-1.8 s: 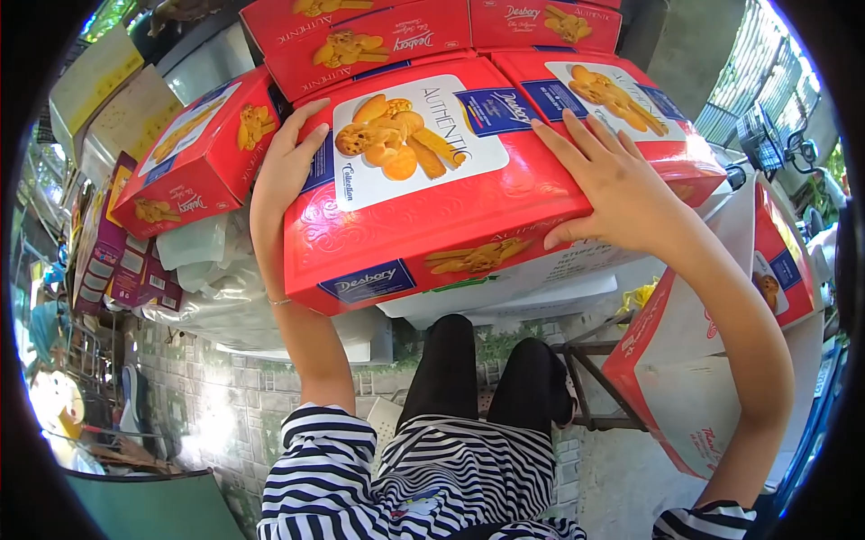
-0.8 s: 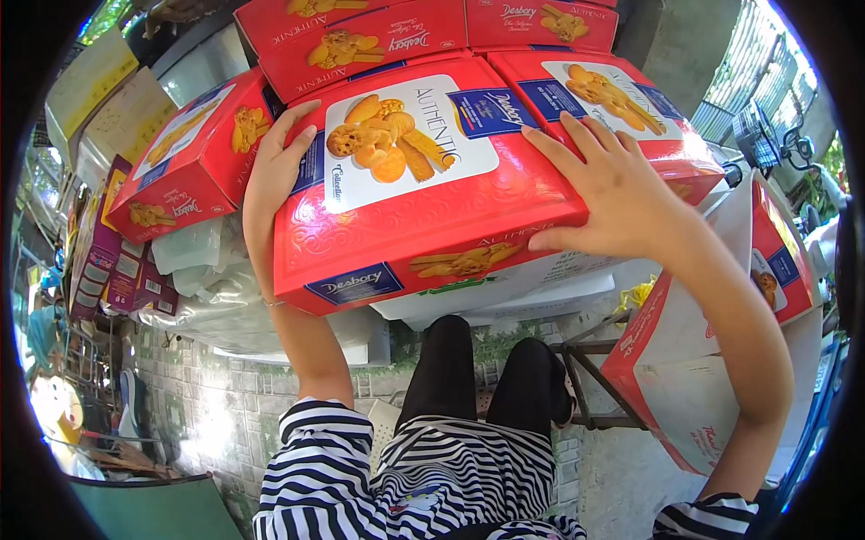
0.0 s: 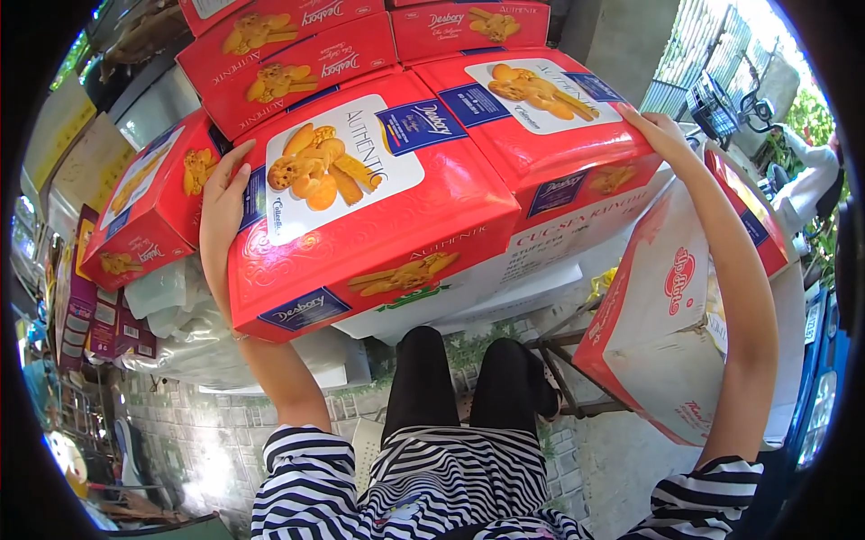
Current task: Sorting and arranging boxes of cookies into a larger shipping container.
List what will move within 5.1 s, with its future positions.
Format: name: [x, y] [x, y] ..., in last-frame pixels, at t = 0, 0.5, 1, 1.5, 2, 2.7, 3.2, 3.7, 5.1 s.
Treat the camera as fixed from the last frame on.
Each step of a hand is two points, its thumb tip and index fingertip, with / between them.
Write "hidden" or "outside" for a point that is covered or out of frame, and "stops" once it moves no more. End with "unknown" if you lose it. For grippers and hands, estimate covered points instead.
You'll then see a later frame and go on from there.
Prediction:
red Desbory cookie box: [359, 202] [359, 210] [353, 201] [328, 202] stops
red Desbory cookie box: [543, 121] [543, 122] [543, 126] [591, 151] stops
red Desbory cookie box: [750, 213] [750, 213] [750, 213] [750, 213] [733, 229] [752, 237] [764, 238] [768, 231] [733, 283]
left hand: [245, 166]/[253, 145] [238, 166]/[240, 144] [244, 160]/[258, 141] [664, 89]/[676, 55] [717, 212]/[718, 170] [734, 237]/[739, 190] [747, 235]/[752, 187] [758, 220]/[779, 144] [744, 213]/[717, 155]
right hand: [622, 105]/[631, 128] [617, 101]/[627, 127] [614, 103]/[639, 94] [763, 210]/[781, 193] [760, 309]/[777, 292] [766, 294]/[801, 264] [765, 303]/[811, 251] [800, 272]/[823, 264] [790, 258]/[780, 281]

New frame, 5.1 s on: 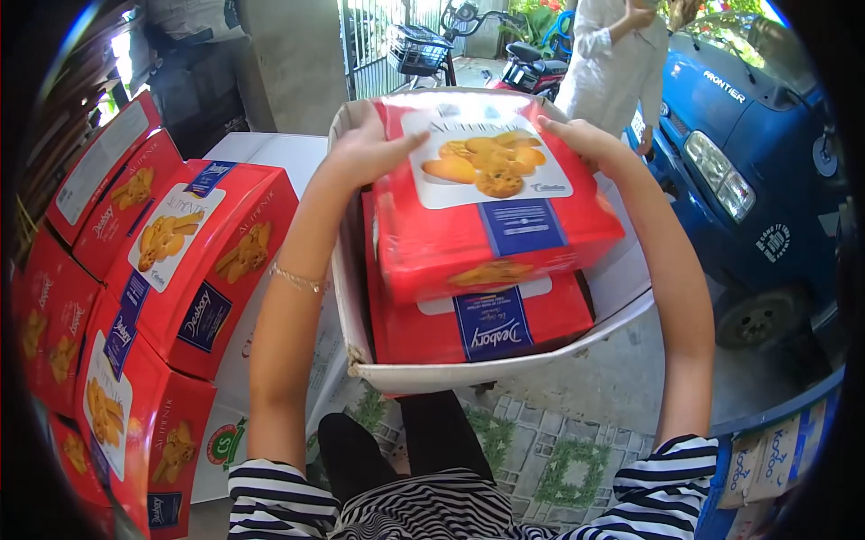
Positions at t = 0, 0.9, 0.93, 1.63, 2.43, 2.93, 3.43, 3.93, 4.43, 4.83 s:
red Desbory cookie box: [487, 196] [106, 232] [104, 230] [99, 220] [160, 223] [163, 219] [103, 342] [98, 404] [100, 394] [100, 394]
right hand: [536, 115]/[552, 140] [169, 170]/[207, 107] [174, 185]/[209, 115] [197, 162]/[230, 126] [233, 128]/[268, 101] [231, 127]/[271, 97] [133, 261]/[156, 199] [147, 361]/[110, 307] [225, 210]/[207, 146] [502, 174]/[526, 143]

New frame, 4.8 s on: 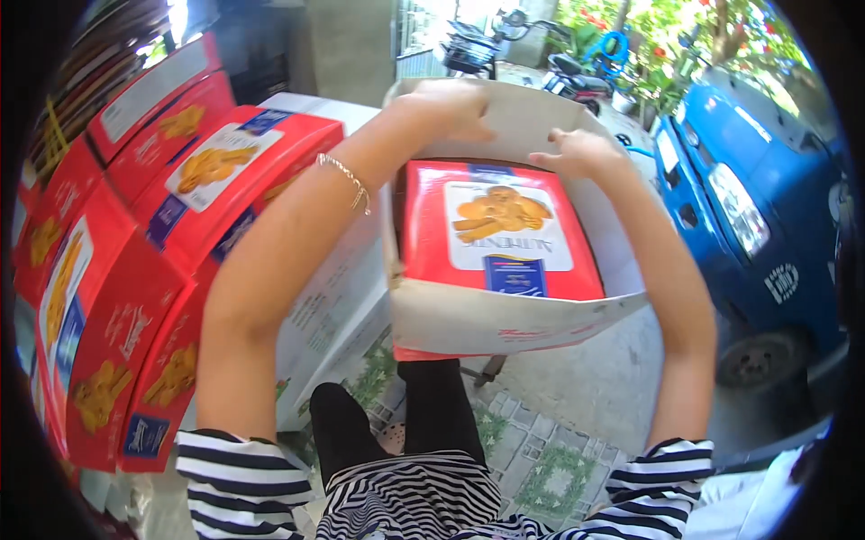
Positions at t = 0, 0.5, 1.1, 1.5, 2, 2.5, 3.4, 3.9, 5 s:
red Desbory cookie box: [497, 232] [503, 252] [517, 215] [518, 197] [489, 14] [259, 71] [232, 149] [237, 148] [238, 142]
left hand: [488, 138]/[470, 117] [482, 187]/[452, 168] [519, 98]/[496, 100] [516, 117]/[485, 123] [449, 82]/outside [228, 159]/[224, 15] outside/[133, 538] [111, 455]/[87, 458] [105, 466]/[94, 452]
right hand: [531, 163]/[555, 139] [517, 190]/[550, 157] [576, 115]/[561, 135] [586, 106]/[569, 113] [655, 86]/[659, 6] [434, 54]/outside [352, 160]/[353, 85] [344, 132]/[342, 77] [360, 123]/[355, 59]

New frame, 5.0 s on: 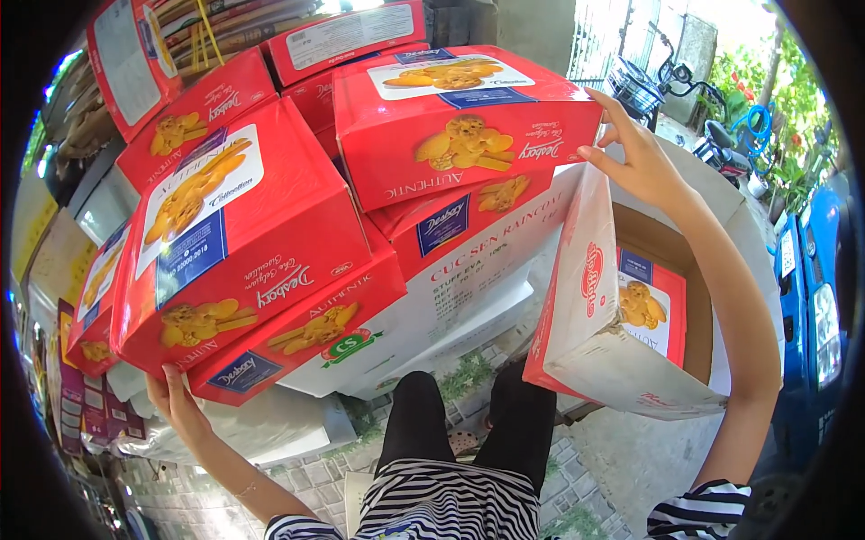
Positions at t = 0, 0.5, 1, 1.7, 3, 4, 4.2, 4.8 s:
red Desbory cookie box: [236, 243] [211, 245] stops
red Desbory cookie box: [649, 305] [649, 305] [649, 305] [647, 326] [644, 320] stops
left hand: [161, 366]/[152, 347] [167, 498]/[128, 462] [669, 228]/[666, 205] [631, 298]/[641, 279] [658, 285]/[655, 263] [666, 256]/[653, 232] stops
right hand: [584, 154]/[591, 90] [663, 178]/[671, 166] [635, 316]/[647, 299] [591, 396]/[562, 328] [585, 382]/[563, 329] [596, 357]/[577, 325] [595, 357]/[578, 325] [590, 362]/[576, 325]

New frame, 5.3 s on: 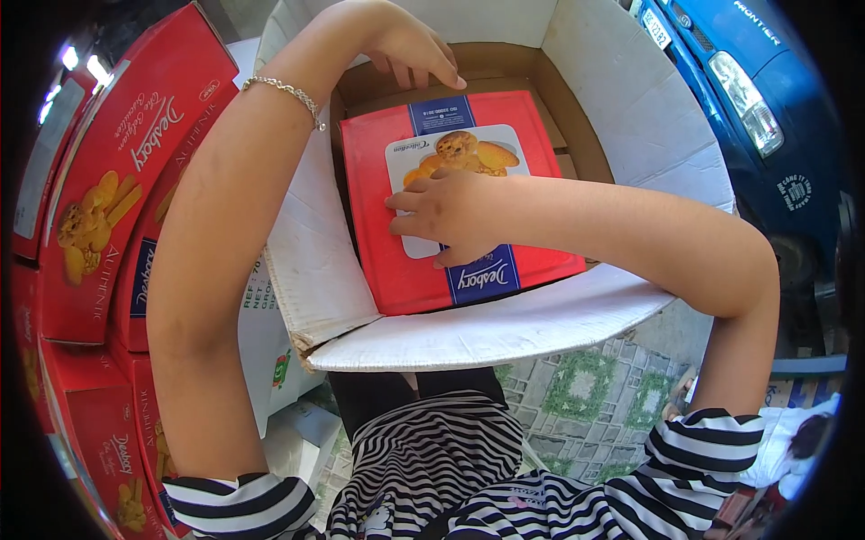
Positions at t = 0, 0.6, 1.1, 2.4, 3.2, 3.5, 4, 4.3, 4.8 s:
red Desbory cookie box: [122, 169] [122, 169] [122, 169] [122, 169] [122, 169] [114, 155] hidden hidden outside
red Desbory cookie box: [459, 199] [459, 197] [460, 189] [456, 213] [432, 155] stops
left hand: [465, 91]/[446, 68] [452, 96]/[432, 78] [461, 68]/[449, 49] [431, 83]/[425, 60] [83, 302]/[73, 301] [102, 270]/[70, 273] unknown

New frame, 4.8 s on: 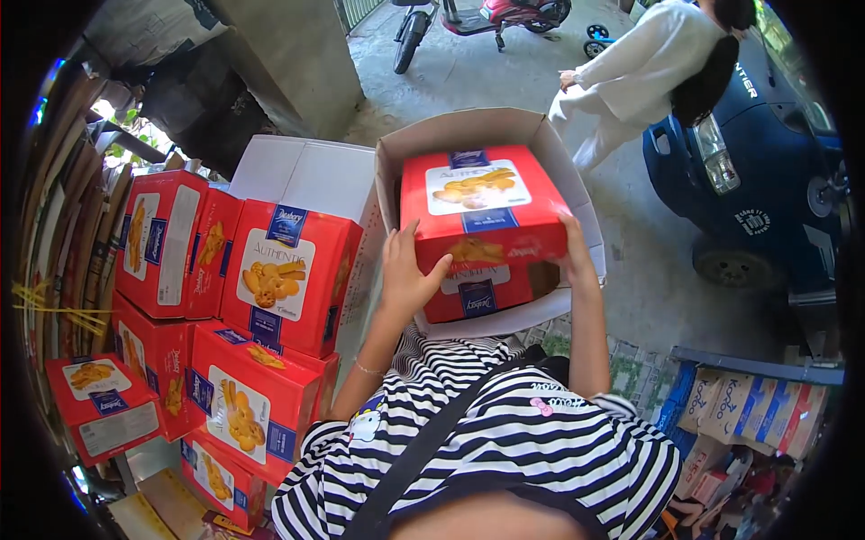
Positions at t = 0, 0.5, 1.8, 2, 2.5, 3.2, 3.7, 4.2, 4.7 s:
red Desbory cookie box: [291, 277] [291, 277] [287, 271] [284, 267] [268, 270] [537, 213] [494, 233] [468, 246] [455, 250]
red Desbory cookie box: [480, 205] [433, 168] stops
left hand: [446, 259]/[412, 219] [455, 261]/[452, 248] [376, 322]/[324, 293] [373, 321]/[321, 297] [343, 314]/[292, 311] [488, 308]/[404, 239] [465, 305]/[429, 262] [434, 326]/[415, 285] [257, 350]/[230, 340]
right hand: [562, 214]/[552, 213] [449, 208]/[445, 200] [336, 191]/[353, 204] [337, 187]/[356, 201] [328, 252]/[340, 208] [624, 310]/[622, 256] [588, 257]/[570, 249] [519, 274]/[530, 259] [422, 285]/[416, 266]

